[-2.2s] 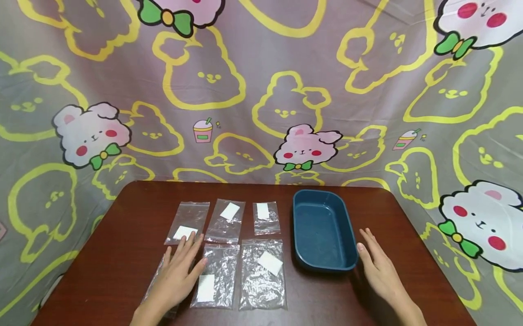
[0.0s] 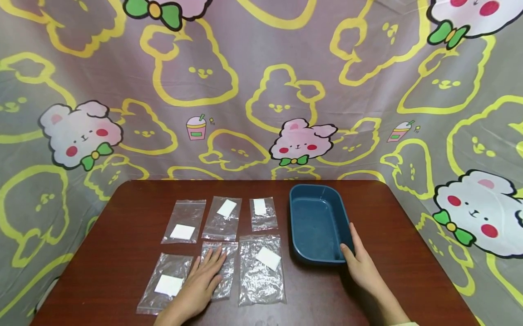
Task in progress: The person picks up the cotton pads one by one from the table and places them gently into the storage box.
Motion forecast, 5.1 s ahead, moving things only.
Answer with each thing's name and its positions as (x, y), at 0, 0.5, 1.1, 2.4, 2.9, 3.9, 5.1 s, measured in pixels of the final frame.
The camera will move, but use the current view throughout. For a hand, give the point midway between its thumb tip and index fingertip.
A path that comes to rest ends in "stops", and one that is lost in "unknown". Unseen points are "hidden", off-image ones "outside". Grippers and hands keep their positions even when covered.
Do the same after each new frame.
clear zip bag with white cotton pad: (221, 271) (221, 270) (220, 268) (221, 250) (229, 245) (279, 236) (325, 227)
left hand: (223, 266) (222, 265) (220, 262) (221, 244) (230, 239) (283, 231) (325, 221)

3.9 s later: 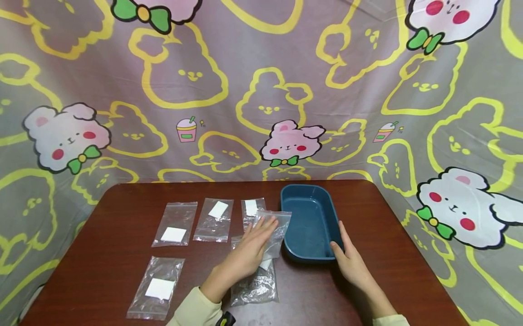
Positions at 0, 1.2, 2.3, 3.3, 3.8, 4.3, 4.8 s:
clear zip bag with white cotton pad: (270, 235) (315, 226) (316, 232) (307, 233) stops
left hand: (275, 230) (315, 220) (315, 225) (305, 231) (276, 239) (263, 253) (260, 257)

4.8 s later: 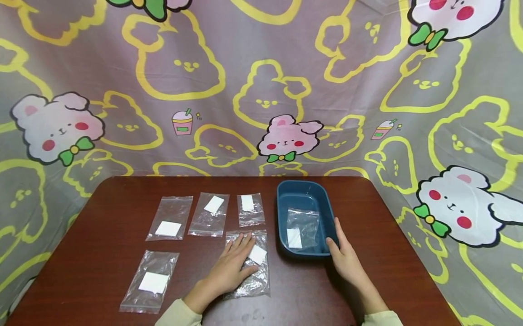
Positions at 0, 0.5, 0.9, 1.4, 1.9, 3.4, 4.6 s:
large clear zip bag with white cotton pad: (248, 264) (247, 263) (248, 263) (248, 261) (249, 260) (250, 237) (268, 228)

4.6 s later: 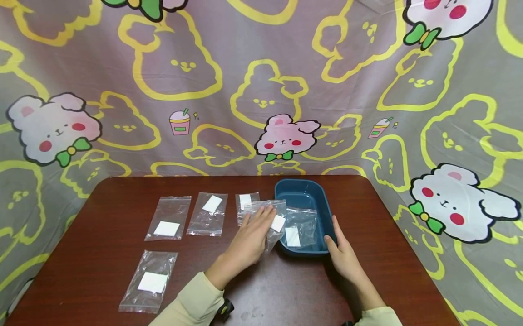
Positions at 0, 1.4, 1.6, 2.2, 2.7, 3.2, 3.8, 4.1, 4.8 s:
large clear zip bag with white cotton pad: (266, 226) (301, 221) (301, 221) (302, 226) (302, 228) (301, 227) stops
left hand: (270, 220) (306, 215) stops

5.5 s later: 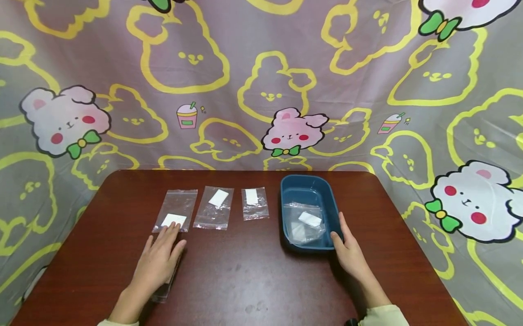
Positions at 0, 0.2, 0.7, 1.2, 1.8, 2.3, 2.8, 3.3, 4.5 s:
narrow clear zip bag with white cotton pad: (160, 274) (160, 274) (160, 274) (160, 274) (163, 271) (164, 268) (164, 265) (165, 255) (180, 229)
left hand: (181, 233) (173, 239) (174, 247) (172, 253) (172, 255) (166, 254) (167, 251) (169, 240) (185, 215)

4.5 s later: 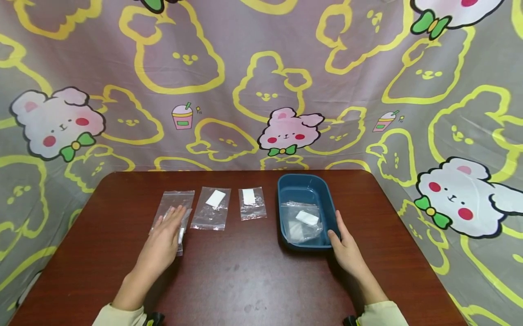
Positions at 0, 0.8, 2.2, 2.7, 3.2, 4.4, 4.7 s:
narrow clear zip bag with white cotton pad: (177, 232) (212, 227) (293, 217) (310, 217) (312, 218) (309, 218) (304, 217)
left hand: (182, 217) (218, 213) (300, 207) (314, 205) (317, 205) (315, 207) (306, 205)

